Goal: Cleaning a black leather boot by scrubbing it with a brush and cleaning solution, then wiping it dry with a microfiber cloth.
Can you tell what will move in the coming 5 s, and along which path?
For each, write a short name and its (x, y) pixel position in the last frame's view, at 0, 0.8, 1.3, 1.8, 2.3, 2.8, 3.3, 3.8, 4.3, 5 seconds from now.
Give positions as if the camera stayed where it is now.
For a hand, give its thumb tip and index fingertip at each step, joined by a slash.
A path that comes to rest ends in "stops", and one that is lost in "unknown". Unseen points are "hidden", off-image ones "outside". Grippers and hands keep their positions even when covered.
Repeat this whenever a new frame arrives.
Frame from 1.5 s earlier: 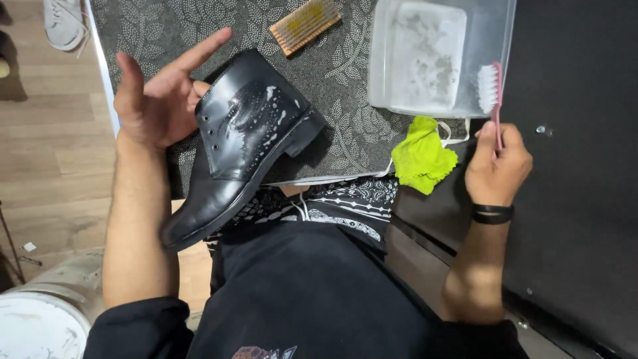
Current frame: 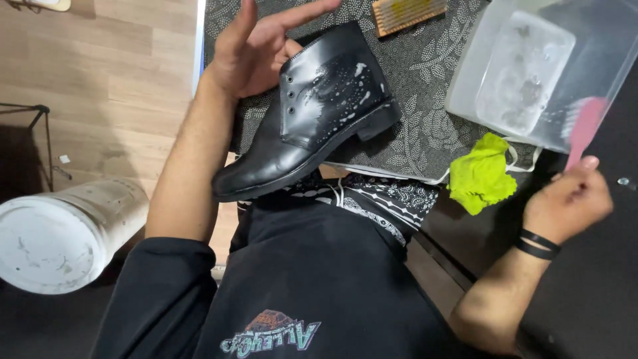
black leather boot: (314, 118) (308, 119) (301, 119) (305, 119) (298, 122) (297, 122) (298, 119) (302, 120) (299, 122) (289, 127)
pink scrubbing brush: (582, 135) (396, 101) (377, 98) (384, 70) (353, 78) (327, 110) (329, 105) (371, 67) (362, 61) (337, 99)
left hand: (244, 2)/(335, 6) (254, 2)/(331, 57) (260, 9)/(326, 61) (262, 8)/(327, 63) (260, 6)/(322, 59) outside/(325, 60) (255, 1)/(324, 64) outside/(326, 63) (246, 4)/(325, 60) (197, 20)/(325, 66)
right hand: (605, 167)/(565, 185) (397, 121)/(414, 132) (385, 117)/(387, 94) (391, 93)/(393, 72) (367, 103)/(365, 76) (349, 124)/(338, 100) (347, 121)/(340, 101) (377, 86)/(373, 69) (370, 81)/(371, 58) (351, 114)/(348, 98)

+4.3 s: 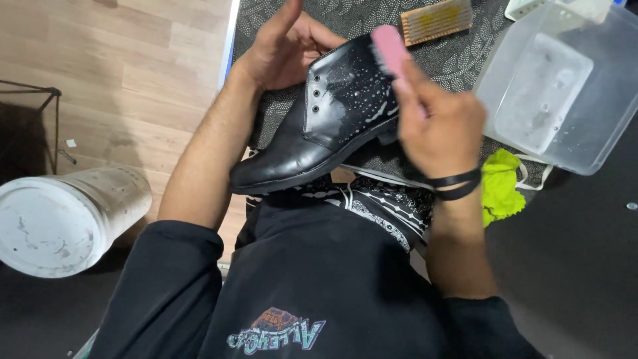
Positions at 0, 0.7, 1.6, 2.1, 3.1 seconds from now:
black leather boot: (331, 120) (322, 124) (318, 122) (331, 121) (324, 118)
pink scrubbing brush: (397, 66) (370, 101) (372, 100) (341, 123) (378, 128)
left hand: outside/(362, 61) (254, 10)/(361, 67) (245, 17)/(362, 72) (258, 6)/(363, 66) (273, 1)/(358, 63)
right hand: (403, 86)/(406, 64) (382, 117)/(381, 100) (380, 126)/(380, 111) (358, 140)/(356, 122) (392, 142)/(389, 129)

